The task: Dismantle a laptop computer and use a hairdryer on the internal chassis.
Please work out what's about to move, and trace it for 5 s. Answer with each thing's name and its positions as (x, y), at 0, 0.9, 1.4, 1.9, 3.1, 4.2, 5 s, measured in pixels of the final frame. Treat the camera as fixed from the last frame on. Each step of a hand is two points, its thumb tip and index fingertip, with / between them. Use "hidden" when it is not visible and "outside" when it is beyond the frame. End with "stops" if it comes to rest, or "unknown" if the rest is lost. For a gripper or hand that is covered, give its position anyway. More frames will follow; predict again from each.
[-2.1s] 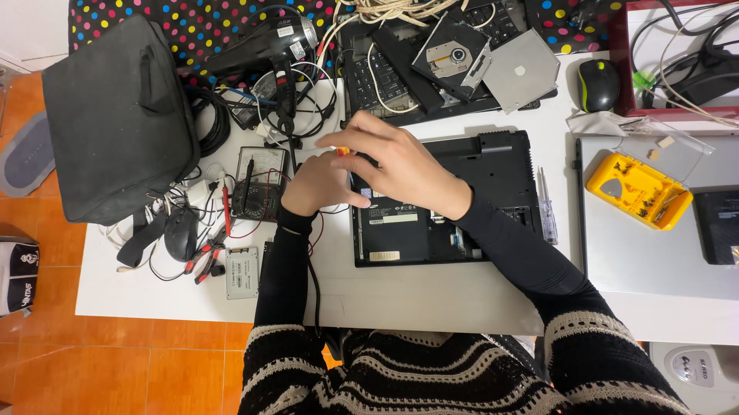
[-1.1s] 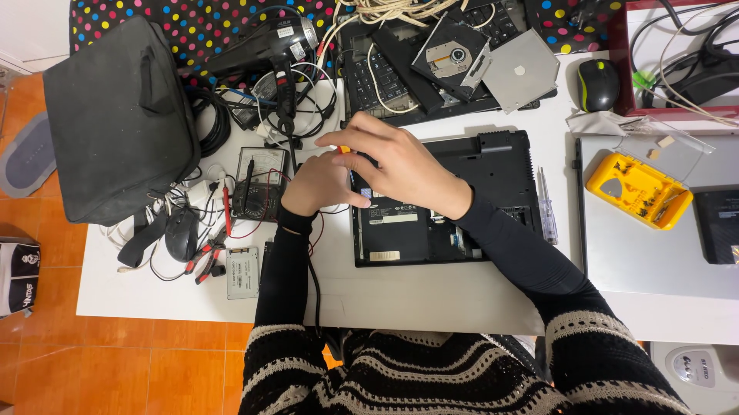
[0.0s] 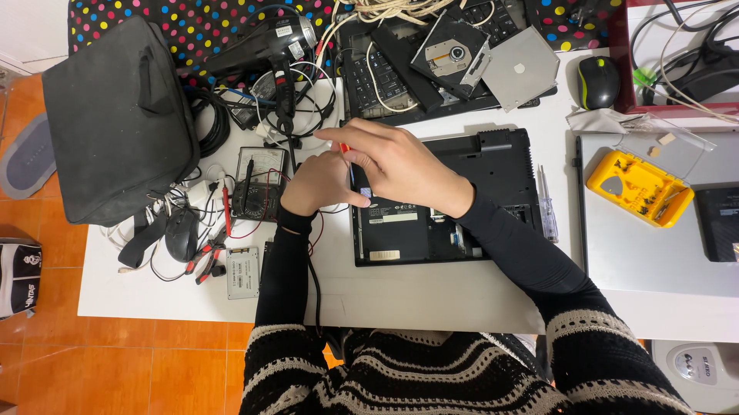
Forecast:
right hand: (356, 157)/(318, 133) (351, 160)/(315, 143) (357, 160)/(316, 143) (335, 176)/(310, 153) (344, 161)/(319, 142) (338, 166)/(319, 149) (338, 166)/(312, 145)

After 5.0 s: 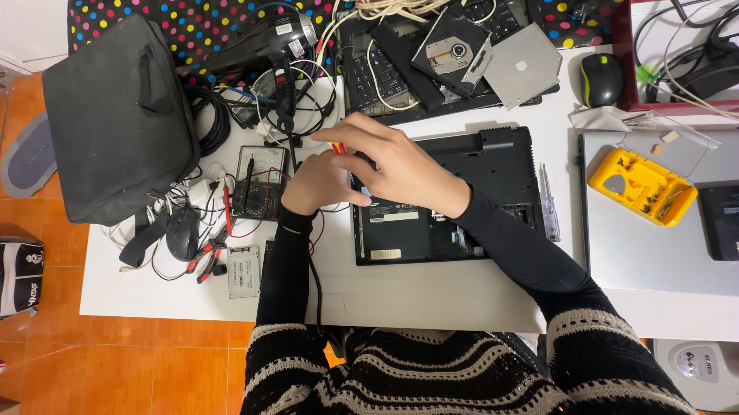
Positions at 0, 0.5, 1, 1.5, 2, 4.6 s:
left hand: (365, 205)/(353, 165) (364, 204)/(352, 160) (364, 205)/(344, 177) (363, 206)/(345, 172) (359, 206)/(353, 145) (367, 256)/(355, 226)
right hand: (338, 162)/(312, 140) (337, 161)/(314, 140) (345, 154)/(316, 136) (348, 151)/(322, 128) (348, 140)/(326, 118) outside

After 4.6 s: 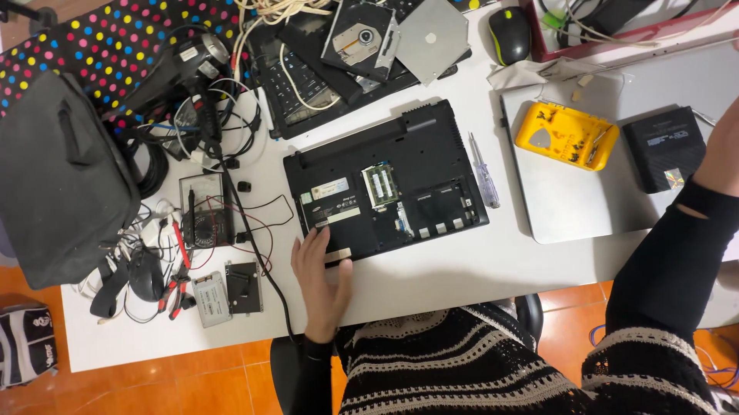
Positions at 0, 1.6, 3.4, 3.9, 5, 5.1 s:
long screwdriver with yellow and red handle: hidden (625, 79) (590, 117) (564, 145) (401, 248) (400, 248)
left hand: (347, 260)/(328, 233) (549, 117)/(546, 101) (333, 209)/(296, 164) (373, 231)/(333, 165) (374, 216)/(364, 142) (374, 211)/(365, 140)
right hand: outside/(730, 44) outside/(725, 88) (674, 121)/(644, 105) (628, 147)/(613, 137) (412, 251)/(419, 229) (410, 253)/(415, 232)

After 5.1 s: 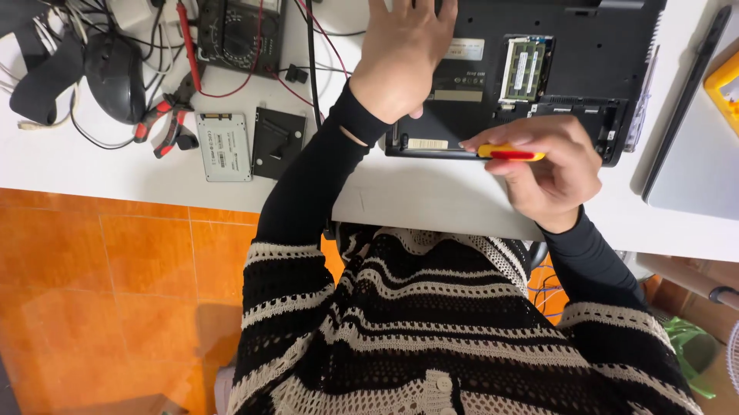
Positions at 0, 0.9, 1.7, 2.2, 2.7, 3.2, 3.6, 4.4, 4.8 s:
long screwdriver with yellow and red handle: (479, 152) hidden hidden hidden hidden (391, 180) hidden hidden hidden
left hand: (408, 99)/outside (403, 98)/outside (398, 85)/(440, 7) (389, 164)/(369, 137) (394, 154)/(375, 125) (369, 194)/(353, 177) (373, 179)/(357, 162) (401, 164)/(387, 143) (398, 166)/(384, 138)
right hand: (488, 161)/(512, 137) (414, 188)/(383, 200) (417, 185)/(383, 184) (412, 201)/(382, 195) (400, 210)/(365, 207) (419, 209)/(376, 219) (416, 195)/(363, 199) (426, 184)/(370, 186) (428, 181)/(376, 182)

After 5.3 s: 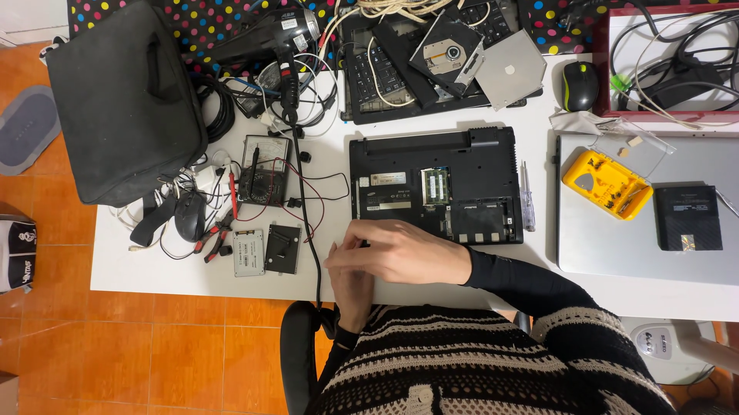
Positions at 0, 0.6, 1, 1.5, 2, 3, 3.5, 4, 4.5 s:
long screwdriver with yellow and red handle: hidden hidden hidden hidden hidden (354, 224) (354, 224) (372, 218) (376, 217)
left hand: (371, 259)/(362, 239) (367, 253)/(348, 230) (368, 253)/(349, 230) (369, 254)/(349, 231) (371, 251)/(351, 232) (377, 247)/(348, 223) (377, 249)/(348, 225) (372, 246)/(365, 236) (373, 247)/(368, 240)
right hand: (369, 260)/(330, 261) (376, 256)/(328, 251) (374, 253)/(327, 250) (376, 252)/(327, 247) (364, 247)/(327, 240) (360, 222)/(337, 215) (357, 226)/(341, 210) (376, 222)/(356, 204) (382, 219)/(356, 207)

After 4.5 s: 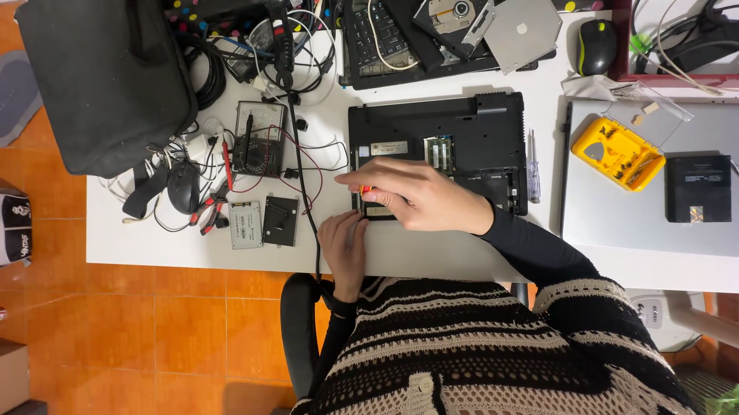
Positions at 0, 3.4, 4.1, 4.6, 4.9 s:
long screwdriver with yellow and red handle: (365, 193) hidden (464, 199) (448, 211) hidden
left hand: (366, 222)/(361, 215) (420, 218)/(386, 181) (417, 215)/(391, 185) (419, 216)/(396, 185) (420, 217)/(397, 187)
right hand: (372, 194)/(342, 182) (653, 158)/(682, 130) (473, 202)/(477, 186) (443, 217)/(444, 200) (427, 232)/(423, 217)

